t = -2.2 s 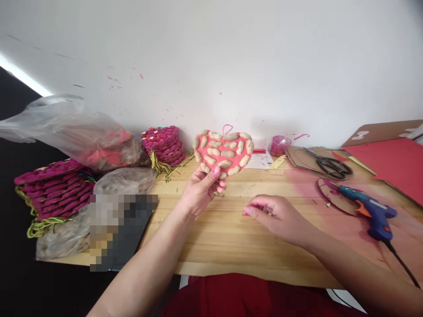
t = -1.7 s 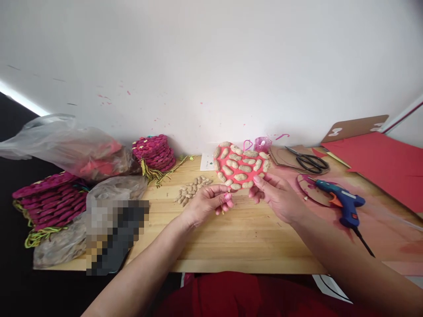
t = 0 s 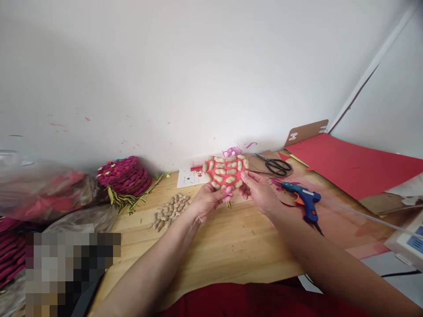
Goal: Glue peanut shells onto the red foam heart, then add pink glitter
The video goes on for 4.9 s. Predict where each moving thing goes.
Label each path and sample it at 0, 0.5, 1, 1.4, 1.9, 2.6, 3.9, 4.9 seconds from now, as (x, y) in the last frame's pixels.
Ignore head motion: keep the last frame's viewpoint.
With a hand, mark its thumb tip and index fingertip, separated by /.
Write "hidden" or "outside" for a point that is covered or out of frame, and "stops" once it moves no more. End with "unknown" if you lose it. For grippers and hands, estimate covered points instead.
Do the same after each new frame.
red foam heart with peanut shells: (226, 172) (221, 174) (213, 174) (215, 175) (218, 175) (218, 176) (215, 175) (199, 175)
white and pink brush: (233, 154) (233, 154) (233, 154) (233, 153) (234, 152) (234, 150) (244, 143) (218, 150)
left hand: (235, 187)/(232, 184) (230, 188)/(229, 189) (223, 182)/(221, 185) (225, 184)/(222, 185) (226, 186)/(224, 187) (226, 185)/(224, 187) (223, 181)/(221, 186) (206, 183)/(206, 187)
right hand: (240, 172)/(240, 181) (234, 175)/(238, 186) (240, 167)/(241, 182) (233, 154)/(231, 150) (232, 148)/(233, 149) (232, 149)/(232, 151) (245, 134)/(243, 140) (218, 145)/(216, 150)

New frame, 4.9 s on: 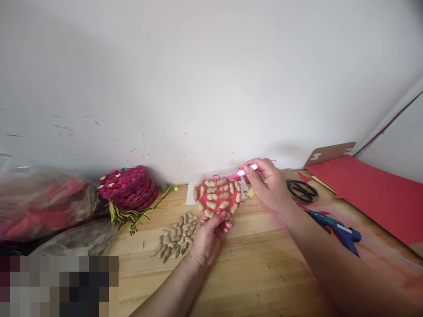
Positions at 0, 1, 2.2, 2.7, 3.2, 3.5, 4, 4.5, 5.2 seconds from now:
left hand: (227, 210)/(224, 212) (223, 203)/(220, 205) (224, 204)/(221, 205) (225, 204)/(223, 207) (223, 204)/(220, 205) (223, 204)/(221, 205) (223, 204)/(219, 203) (221, 204)/(218, 212) (222, 204)/(219, 213)

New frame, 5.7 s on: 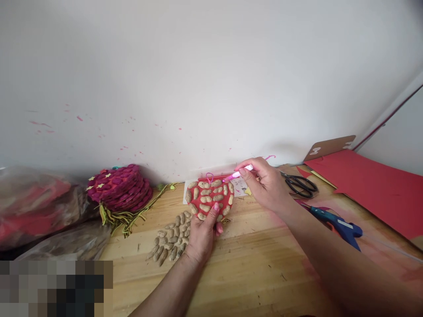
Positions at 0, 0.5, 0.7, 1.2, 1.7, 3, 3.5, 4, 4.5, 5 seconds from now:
white and pink brush: (239, 173) (237, 176) (238, 175) (234, 178) (233, 180) (239, 177) (239, 174) (242, 173) stops
left hand: (221, 203)/(218, 215) (221, 203)/(218, 212) (220, 203)/(217, 212) (219, 202)/(219, 208) (218, 202)/(218, 210) (218, 202)/(216, 211) (219, 203)/(217, 206) (220, 203)/(216, 205) (220, 203)/(216, 205) (218, 202)/(214, 202)
right hand: (241, 168)/(238, 172) (239, 171)/(237, 175) (239, 171)/(237, 176) (236, 176)/(233, 179) (235, 177)/(232, 180) (240, 172)/(238, 175) (242, 169)/(240, 172) (244, 167)/(242, 171) stops

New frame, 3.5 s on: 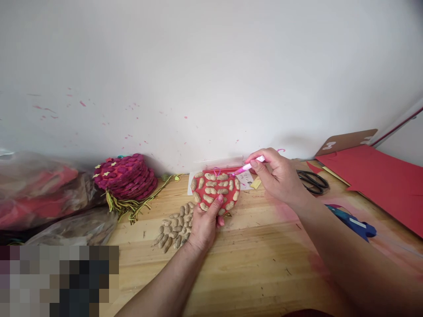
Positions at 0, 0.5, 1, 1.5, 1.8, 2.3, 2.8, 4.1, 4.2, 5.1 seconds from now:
white and pink brush: (248, 166) (250, 165) (250, 164) (251, 163) (252, 163) (254, 162) (256, 162) (256, 160) (258, 160) (255, 161)
left hand: (225, 195)/(222, 199) (225, 196)/(222, 198) (226, 196)/(221, 198) (224, 195)/(219, 195) (223, 194)/(219, 194) (221, 194)/(217, 196) (223, 194)/(216, 196) (221, 195)/(215, 193) (221, 195)/(215, 193) (218, 193)/(217, 195)
right hand: (251, 161)/(248, 164) (254, 159)/(251, 163) (253, 159)/(249, 162) (255, 157)/(251, 160) (257, 156)/(252, 159) (259, 155)/(254, 159) stops

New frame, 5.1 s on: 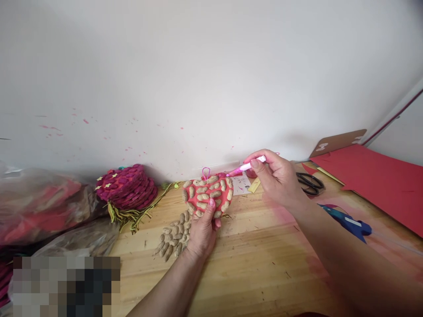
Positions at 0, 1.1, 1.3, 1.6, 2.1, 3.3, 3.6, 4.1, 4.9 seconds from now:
left hand: (215, 198)/(215, 200) (215, 198)/(214, 197) (216, 198)/(214, 195) (215, 198)/(213, 201) (214, 199)/(211, 210) (215, 199)/(212, 199) stops

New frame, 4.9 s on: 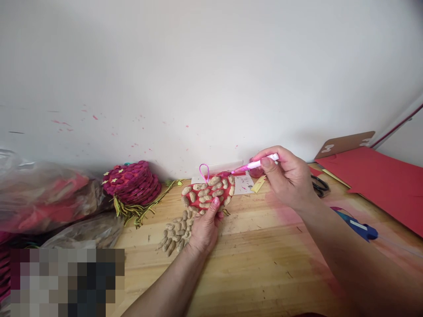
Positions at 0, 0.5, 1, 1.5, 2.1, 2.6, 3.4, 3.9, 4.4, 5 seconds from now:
red foam heart with peanut shells: (208, 194) (210, 194) (210, 193) (210, 193) (216, 196) (214, 198) (216, 201) stops
white and pink brush: (255, 164) (253, 165) (254, 165) (255, 164) (241, 176) (234, 184) (235, 187) (239, 184) stops
left hand: (219, 197)/(214, 197) (220, 198)/(213, 196) (221, 199)/(214, 196) (219, 198)/(216, 198) (220, 197)/(221, 198) (221, 197)/(217, 205) (221, 197)/(217, 204) (219, 197)/(216, 201) (220, 197)/(217, 201) (222, 199)/(219, 200)
right hand: (261, 160)/(254, 160) (259, 161)/(254, 162) (260, 160)/(254, 162) (260, 160)/(254, 161) (243, 174)/(239, 176) (235, 185)/(235, 189) (234, 186)/(234, 190) (240, 183)/(237, 187) (242, 181)/(240, 184) (241, 181)/(240, 185)

